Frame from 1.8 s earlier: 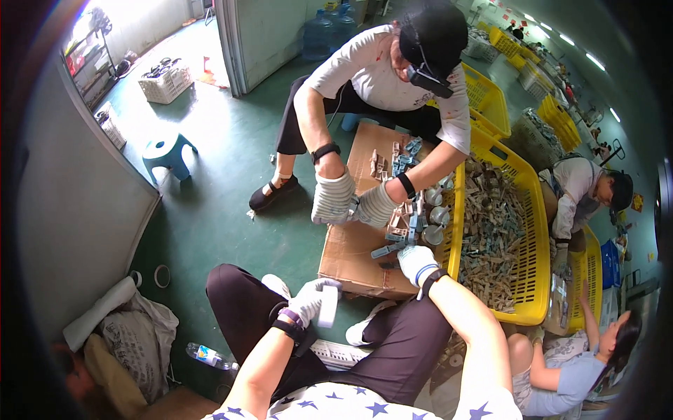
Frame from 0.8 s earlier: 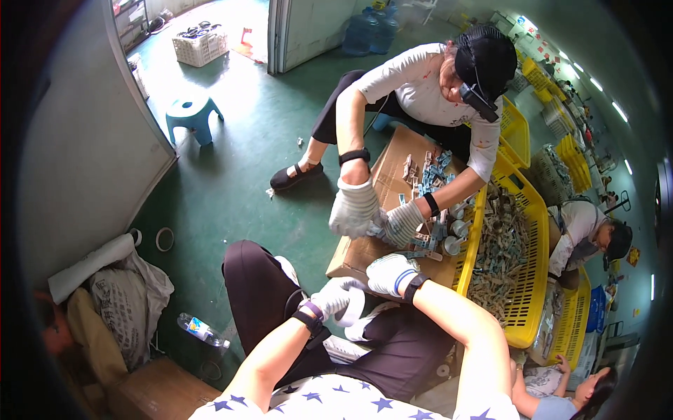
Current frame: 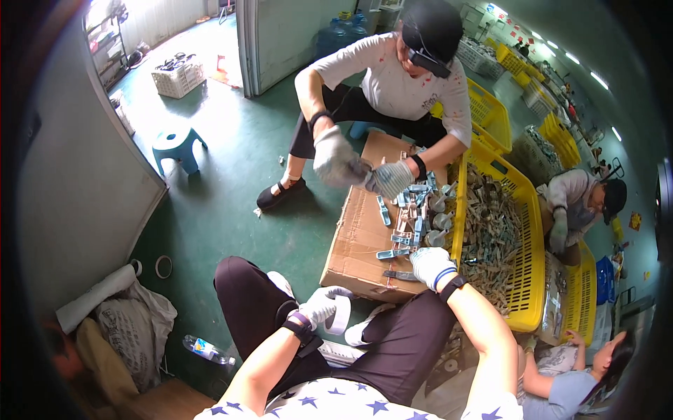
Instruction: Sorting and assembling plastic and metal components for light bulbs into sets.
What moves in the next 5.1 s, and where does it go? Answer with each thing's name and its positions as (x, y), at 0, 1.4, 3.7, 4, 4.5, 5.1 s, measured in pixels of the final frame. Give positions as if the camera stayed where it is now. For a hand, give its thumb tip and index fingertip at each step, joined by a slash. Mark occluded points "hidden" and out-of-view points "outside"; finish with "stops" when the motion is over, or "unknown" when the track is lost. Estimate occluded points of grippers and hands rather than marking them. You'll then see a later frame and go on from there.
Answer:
roll of white tape: (338, 314) (369, 183) (328, 309) (334, 310) (334, 309) (338, 305)
clear bulb component with white stem: hidden (398, 290) (398, 292) (398, 295) (399, 292) (400, 266)
left hand: (349, 306)/(351, 297) (377, 166)/(381, 169) (338, 295)/(340, 289) (343, 300)/(344, 292) (343, 299)/(343, 291) (344, 294)/(344, 288)
right hand: (418, 263)/(419, 263) (423, 258)/(414, 247) (419, 263)/(414, 257) (417, 265)/(412, 259) (416, 265)/(414, 258) (400, 240)/(402, 234)

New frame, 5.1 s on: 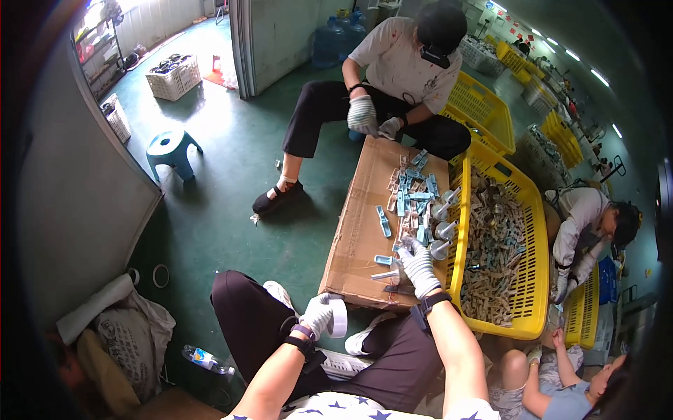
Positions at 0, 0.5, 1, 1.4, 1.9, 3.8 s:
roll of white tape: (336, 317) (338, 319) (337, 322) (330, 330) (332, 325) (323, 316)
clear bulb component with white stem: (401, 275) (434, 222) (461, 174) (447, 180) stops
left hand: (343, 306)/(343, 299) (343, 308)/(343, 301) (343, 311)/(342, 307) (337, 317)/(337, 315) (338, 312)/(338, 310) (331, 301)/(330, 294)
right hand: (401, 250)/(403, 243) (377, 264)/(376, 263) (471, 168)/(476, 159) (453, 172)/(459, 167) (476, 187)/(473, 184) (480, 331)/(470, 328)

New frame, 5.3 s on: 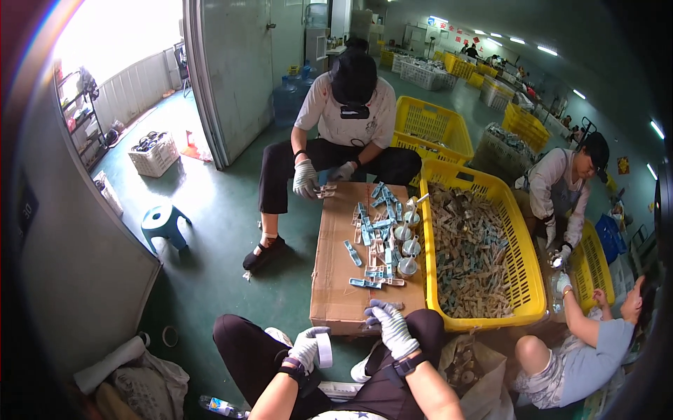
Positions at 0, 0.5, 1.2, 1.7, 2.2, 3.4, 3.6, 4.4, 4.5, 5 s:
clear bulb component with white stem: (412, 204) (412, 204) (412, 202) (395, 202) stops
right hand: (378, 309)/(374, 304) (437, 209)/(440, 202) (420, 194)/(420, 192) (403, 193)/(409, 185) (409, 202)/(414, 207) (433, 287)/(427, 280) (432, 285)/(425, 279) (428, 287)/(422, 281) stops

